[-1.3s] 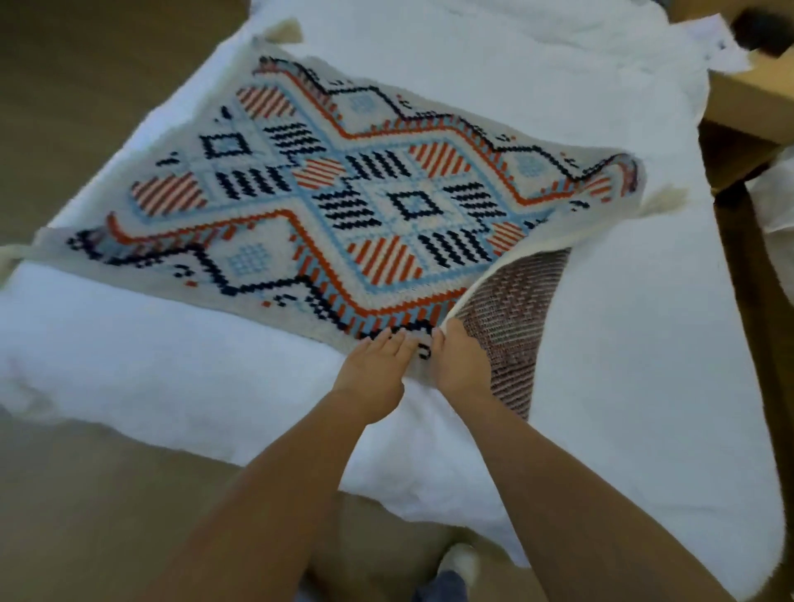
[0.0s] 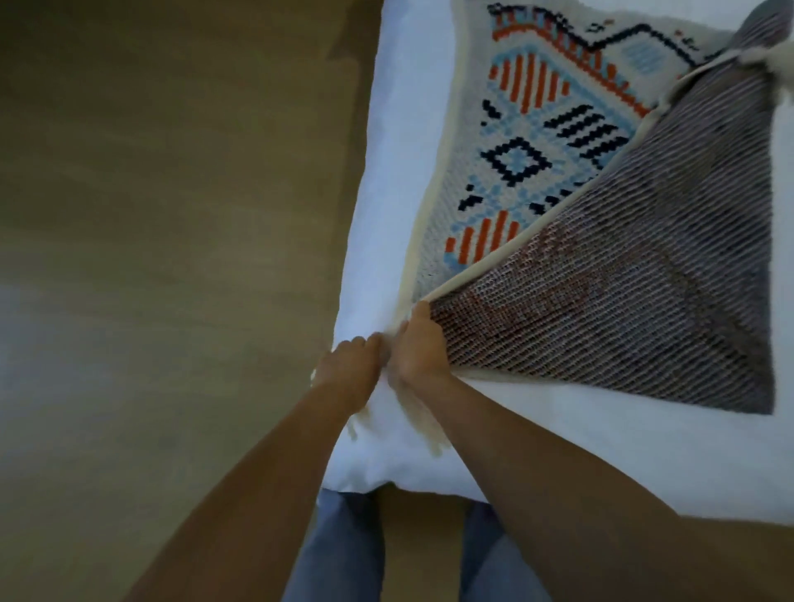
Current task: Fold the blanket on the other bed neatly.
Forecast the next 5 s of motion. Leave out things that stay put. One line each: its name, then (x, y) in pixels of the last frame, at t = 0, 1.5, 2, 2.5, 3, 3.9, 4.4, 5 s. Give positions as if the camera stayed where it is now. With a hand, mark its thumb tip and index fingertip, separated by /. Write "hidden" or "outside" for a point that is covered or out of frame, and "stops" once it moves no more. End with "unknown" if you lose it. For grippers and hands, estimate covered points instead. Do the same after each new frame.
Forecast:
patterned knit blanket with tassels: (608, 223) (600, 267) (600, 267) (594, 257) (588, 237) (580, 167) (576, 191) (591, 205)
left hand: (370, 358)/(373, 336) (428, 116)/(448, 114) (477, 20)/(491, 29) (597, 63)/(611, 67) (539, 21)/(552, 26) outside (460, 80)/(498, 86) (455, 231)/(492, 240)
right hand: (405, 323)/(410, 313) (486, 140)/(480, 149) (542, 64)/(530, 74) (680, 79)/(689, 99) (597, 33)/(592, 44) outside (456, 136)/(461, 143) (416, 306)/(430, 325)

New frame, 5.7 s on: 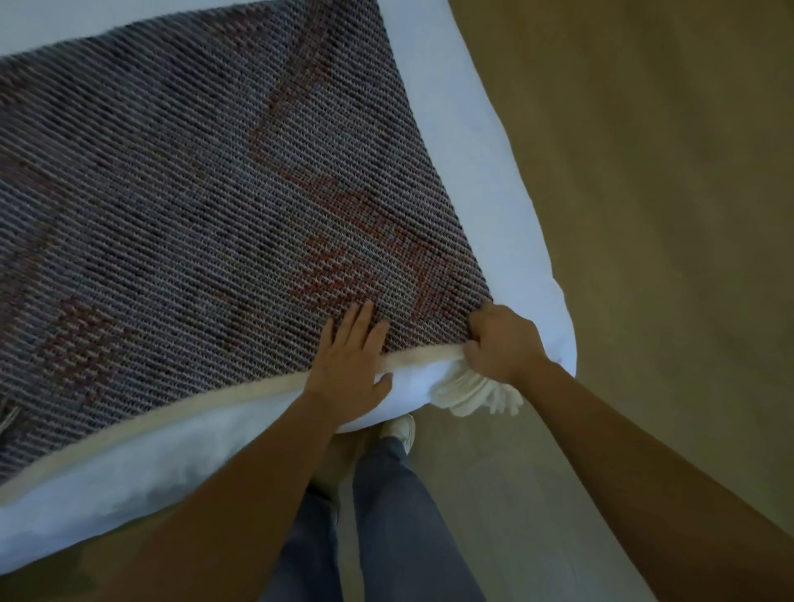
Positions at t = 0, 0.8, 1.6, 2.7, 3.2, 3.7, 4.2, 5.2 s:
patterned knit blanket with tassels: (217, 205) (186, 224) (45, 261) (150, 223) (231, 159) (188, 163) (133, 228) (49, 253)
left hand: (389, 366)/(381, 313) (349, 374)/(343, 313) (16, 539)/outside (274, 198)/(256, 158) (428, 106)/(361, 74) (348, 105)/(346, 99) (105, 102)/(115, 122) outside
right hand: (467, 338)/(478, 338) (450, 299)/(479, 263) (8, 495)/outside (304, 207)/(314, 169) (400, 176)/(425, 175) (364, 208)/(383, 209) (133, 262)/(154, 249) outside

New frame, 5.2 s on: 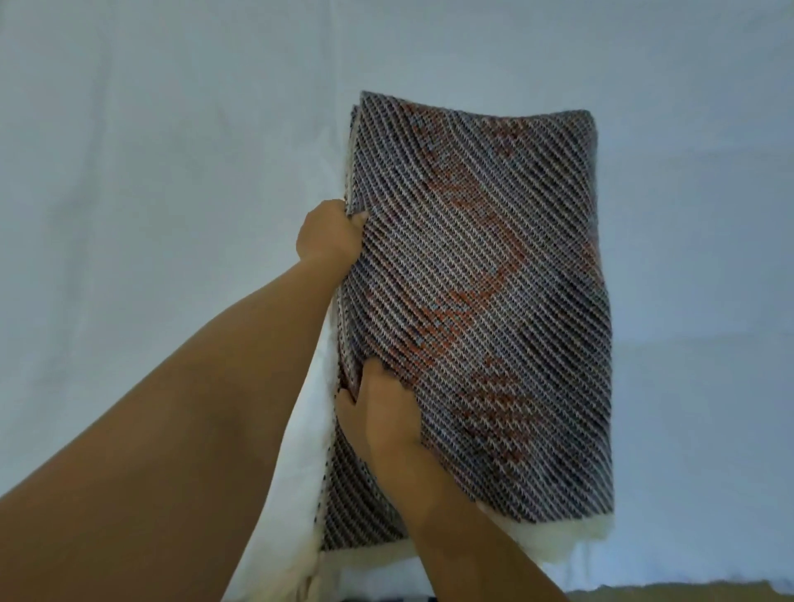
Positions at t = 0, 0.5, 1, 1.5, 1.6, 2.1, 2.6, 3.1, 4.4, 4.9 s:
patterned knit blanket with tassels: (478, 317) (474, 307) (474, 312) (468, 311) (463, 304) (461, 287) (461, 298) (461, 298) (461, 298) (465, 279)
left hand: (362, 207)/(348, 225) (369, 345)/(344, 337) (332, 488)/(316, 498) (443, 548)/(435, 465) (453, 551)/(446, 468) (446, 526)/(451, 472) (487, 527)/(473, 459) (403, 466)/(364, 410) (409, 173)/(369, 135) (445, 127)/(411, 119)
right hand: (345, 381)/(363, 369) (379, 510)/(389, 479) (299, 583)/(309, 545) (496, 557)/(503, 480) (530, 554)/(524, 480) (610, 510)/(614, 494) (527, 545)/(538, 467) (537, 466)/(560, 417) (517, 158)/(528, 128) (542, 130)/(560, 152)

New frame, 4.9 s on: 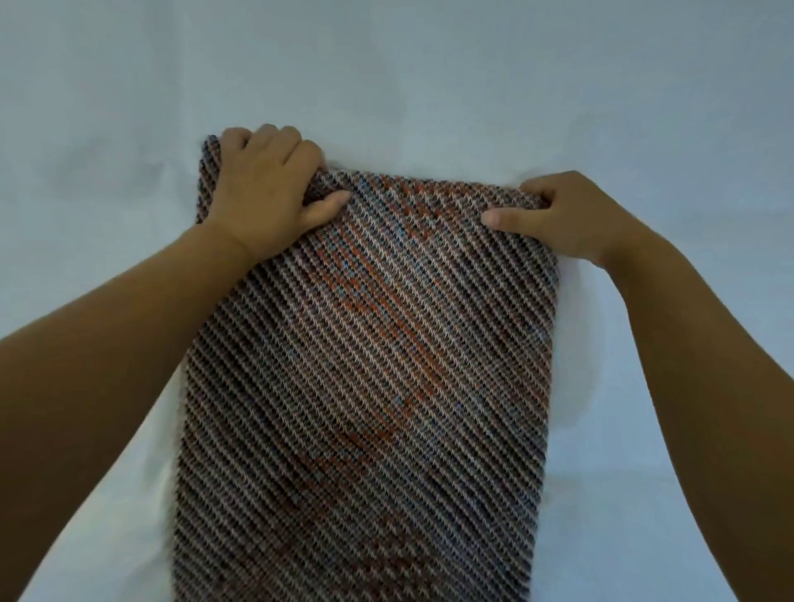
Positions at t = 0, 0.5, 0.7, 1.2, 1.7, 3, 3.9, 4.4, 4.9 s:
patterned knit blanket with tassels: (372, 391) (374, 386) (374, 387) (372, 405) (363, 515) outside (364, 564) stops
left hand: (343, 189)/(299, 165) (342, 181)/(296, 165) (334, 185)/(293, 166) (340, 217)/(290, 169) (242, 317)/(168, 309) outside (265, 489)/(207, 426) outside/(305, 597) outside/(233, 574)
right hand: (478, 215)/(514, 228) (483, 185)/(507, 162) (430, 265)/(455, 204) (464, 250)/(511, 200) (564, 352)/(620, 350) outside (442, 504)/(492, 456) outside/(332, 597) outside/(497, 585)

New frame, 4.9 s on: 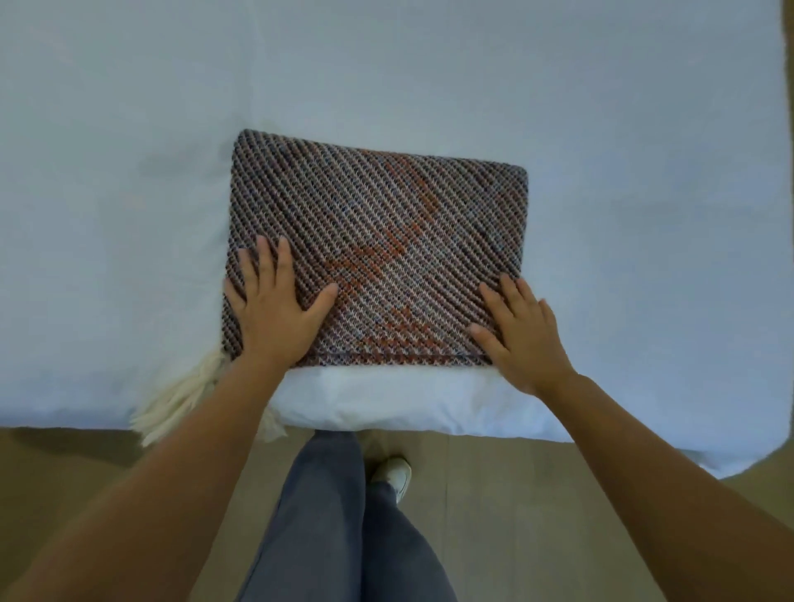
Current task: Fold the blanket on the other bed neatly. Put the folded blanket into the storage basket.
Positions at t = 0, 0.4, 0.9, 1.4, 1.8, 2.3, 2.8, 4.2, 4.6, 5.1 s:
patterned knit blanket with tassels: (378, 258) (381, 263) (383, 266) (490, 432) outside outside outside outside outside outside
left hand: (334, 284)/(278, 234) (331, 231)/(233, 173) (337, 233)/(302, 205) (461, 381)/(457, 345) outside outside outside outside outside outside
right hand: (471, 319)/(486, 278) (441, 257)/(502, 219) (439, 254)/(495, 249) (571, 473)/(594, 458) outside outside outside outside outside outside

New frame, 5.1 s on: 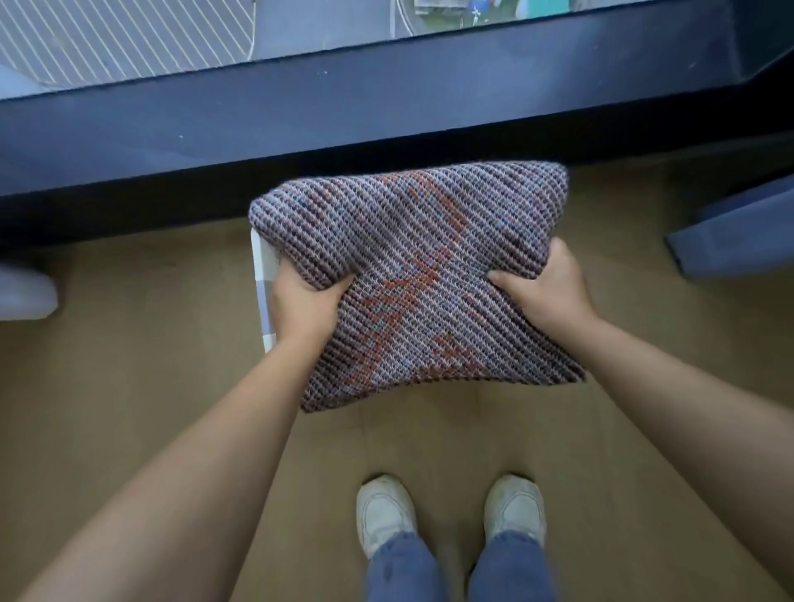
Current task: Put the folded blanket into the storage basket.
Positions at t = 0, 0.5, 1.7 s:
patterned knit blanket with tassels: (419, 276) (397, 292) (393, 294)
left hand: (353, 267)/(311, 243) (340, 289)/(288, 270) (370, 351)/(357, 244)
right hand: (485, 270)/(519, 244) (451, 289)/(489, 271) (433, 343)/(432, 238)

